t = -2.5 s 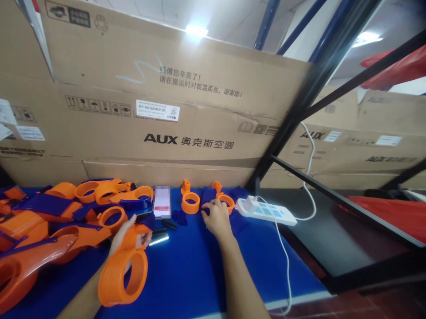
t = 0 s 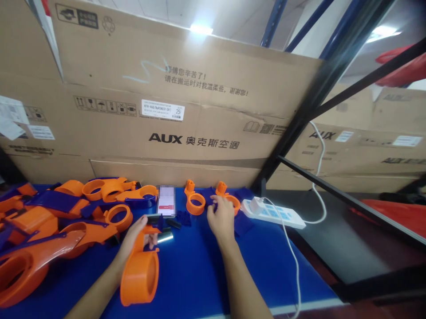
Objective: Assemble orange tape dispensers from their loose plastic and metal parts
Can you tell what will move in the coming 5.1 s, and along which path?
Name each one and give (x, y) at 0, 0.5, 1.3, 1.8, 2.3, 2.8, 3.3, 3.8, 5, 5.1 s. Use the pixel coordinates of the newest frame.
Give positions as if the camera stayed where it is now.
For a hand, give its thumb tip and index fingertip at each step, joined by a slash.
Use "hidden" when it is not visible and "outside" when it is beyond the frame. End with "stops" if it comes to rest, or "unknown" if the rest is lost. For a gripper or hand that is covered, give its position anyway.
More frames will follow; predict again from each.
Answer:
orange tape dispenser frame: (140, 266) (155, 262) (154, 264) (162, 262) (158, 267) (151, 262) (152, 272) (138, 257) (145, 262) (148, 268)
black plastic blade holder: (154, 218) (158, 219) (154, 219) (153, 222) (152, 224) (148, 219) (156, 224) (178, 209) hidden hidden
left hand: (154, 214)/(153, 228) (159, 221)/(158, 223) (157, 219)/(157, 221) (160, 222)/(163, 218) (162, 226)/(162, 220) (156, 219)/(157, 220) (163, 226)/(164, 220) (141, 210)/(148, 209) (148, 213)/(153, 213) (152, 215)/(158, 215)
right hand: (215, 203)/(211, 197) (166, 230)/(166, 220) (164, 232)/(161, 220) (166, 233)/(162, 215) (167, 231)/(162, 216) (201, 215)/(204, 223) (179, 221)/(175, 211) (186, 213)/(182, 207) (170, 227)/(167, 224) (170, 225)/(166, 222)

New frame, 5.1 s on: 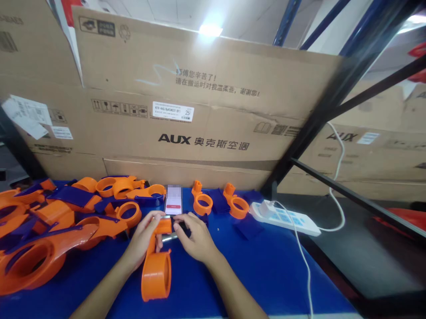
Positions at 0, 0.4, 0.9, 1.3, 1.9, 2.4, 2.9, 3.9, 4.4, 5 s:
orange tape dispenser frame: (156, 264) (168, 274) (139, 256) (143, 260) (144, 258) (144, 259) (163, 248) (247, 264) (271, 259) (269, 255)
large orange tape dispenser: (99, 229) (99, 229) (99, 229) (99, 229) (99, 229) (99, 229) (99, 229) (99, 229) (99, 229) (48, 255)
serrated metal blade: (166, 216) (171, 224) (178, 226) (169, 236) (164, 242) (165, 242) (166, 240) (168, 237) stops
left hand: (160, 213)/(165, 214) (174, 229)/(174, 223) (144, 209)/(149, 212) (149, 210)/(156, 212) (150, 210)/(157, 212) (151, 210)/(156, 211) (154, 211)/(157, 207) (165, 228)/(166, 219) (155, 230)/(157, 211) (114, 253)/(118, 237)
right hand: (177, 224)/(174, 221) (173, 224)/(174, 229) (186, 223)/(185, 224) (179, 235)/(177, 236) (173, 243)/(171, 244) (171, 245)/(171, 245) (170, 248)/(168, 215) (248, 278)/(252, 249) (261, 265)/(276, 250) (238, 269)/(240, 247)

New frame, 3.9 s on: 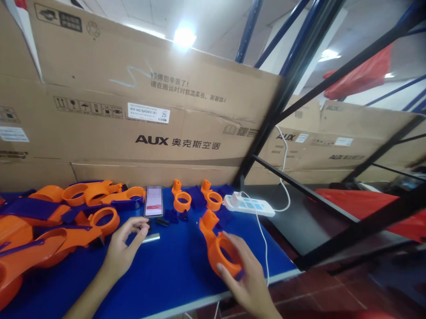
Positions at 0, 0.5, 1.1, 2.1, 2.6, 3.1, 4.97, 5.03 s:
orange tape dispenser frame: (220, 246) (239, 240) stops
orange tape dispenser frame: hidden hidden (80, 251) (77, 244) (85, 214) (141, 199) (136, 223) (142, 219)
large orange tape dispenser: (72, 239) (72, 239) outside (30, 238) (25, 239) (49, 239) stops
blue plastic guard flap: hidden hidden hidden (100, 213) (95, 187) (134, 179) (131, 188) (132, 188)
left hand: (146, 227)/(146, 219) (135, 231)/(137, 212) (89, 263)/(94, 246) (88, 243)/(100, 243) (103, 212)/(101, 207) (119, 185)/(116, 176) (124, 189)/(135, 193) (124, 189)/(135, 192)
right hand: (220, 258)/(223, 233) (232, 246)/(243, 231) (212, 251)/(213, 232) (174, 267)/(163, 254) (163, 251)/(151, 241) (141, 219)/(155, 184) (155, 204)/(155, 210) (159, 202)/(158, 206)

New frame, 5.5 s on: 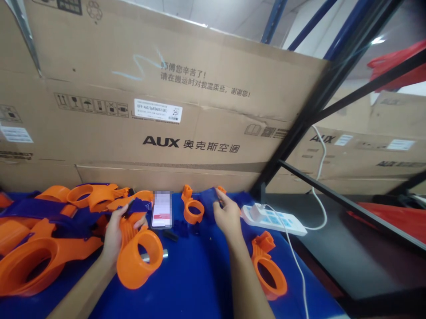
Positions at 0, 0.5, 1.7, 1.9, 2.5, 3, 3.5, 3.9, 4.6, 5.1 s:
orange tape dispenser frame: (138, 250) hidden (155, 264) (155, 264) (151, 266) (144, 269) (154, 275) (143, 278) (153, 278) (143, 262)
black plastic blade holder: hidden hidden (155, 221) (155, 219) hidden hidden (152, 221) (151, 223) (156, 227) (163, 216)
small blue plastic end cap: hidden hidden hidden hidden (161, 218) (161, 220) (163, 221) (185, 212) hidden hidden
right hand: (215, 201)/(211, 189) (219, 199)/(216, 191) (166, 229)/(162, 208) (165, 229)/(161, 208) (164, 230)/(159, 212) (165, 231)/(161, 209) (165, 232)/(161, 211) (184, 211)/(179, 224) (177, 222)/(175, 213) (174, 215)/(171, 211)

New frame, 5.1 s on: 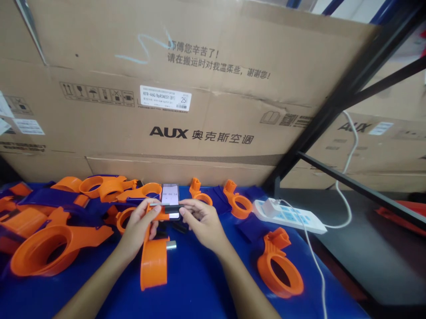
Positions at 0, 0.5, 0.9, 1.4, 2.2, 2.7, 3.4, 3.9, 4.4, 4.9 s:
orange tape dispenser frame: (152, 253) (143, 246) (148, 253) (152, 266) (129, 241) (131, 241) (157, 228) (187, 203) (106, 290) (104, 285)
large orange tape dispenser: (53, 247) (53, 247) (53, 247) (53, 247) (53, 247) (53, 247) (53, 247) (53, 247) (57, 242) (58, 225)
black plastic blade holder: (172, 209) (180, 229) hidden hidden hidden hidden hidden hidden hidden hidden
serrated metal blade: hidden hidden hidden (168, 215) (161, 247) (162, 248) (163, 249) stops
left hand: (159, 205)/(160, 205) (148, 198)/(151, 197) (157, 205)/(159, 205) (168, 213)/(169, 219) (130, 191)/(139, 189) (132, 191)/(139, 192) (137, 198)/(141, 193) (125, 246)/(123, 216) (59, 257)/(59, 246) (71, 231)/(63, 235)
right hand: (182, 208)/(180, 203) (180, 233)/(181, 229) (177, 221)/(177, 220) (175, 217)/(173, 217) (173, 242)/(170, 244) (173, 256)/(176, 250) (156, 263)/(159, 207) (185, 217)/(190, 189) (121, 317)/(112, 265) outside/(118, 278)

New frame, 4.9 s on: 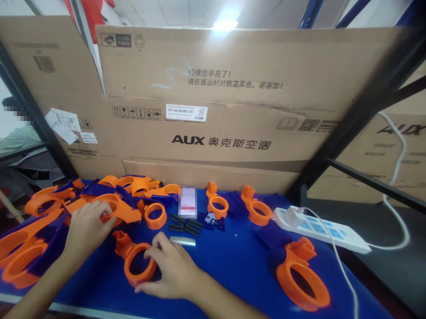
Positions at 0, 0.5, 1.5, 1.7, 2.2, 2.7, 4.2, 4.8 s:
orange tape dispenser frame: (136, 259) (118, 238) stops
orange tape dispenser frame: hidden (125, 201) (180, 240) (183, 240) (180, 241) (164, 235) (184, 246) (184, 244)
large orange tape dispenser: (106, 208) (116, 209) stops
blue plastic guard flap: hidden hidden (184, 216) (183, 215) (182, 215) hidden (235, 200) (235, 200)
left hand: (114, 215)/(109, 217) (128, 200)/(121, 208) (182, 198)/(184, 198) (183, 199)/(184, 198) (180, 198)/(183, 194) (160, 191)/(169, 193) (186, 206)/(186, 206) (185, 203)/(186, 204)
right hand: (139, 290)/(146, 256) (154, 251)/(148, 239) (191, 213)/(194, 217) (190, 211)/(194, 220) (190, 209)/(191, 221) (190, 208)/(195, 218) (192, 215)/(189, 199) (191, 214)/(188, 197)

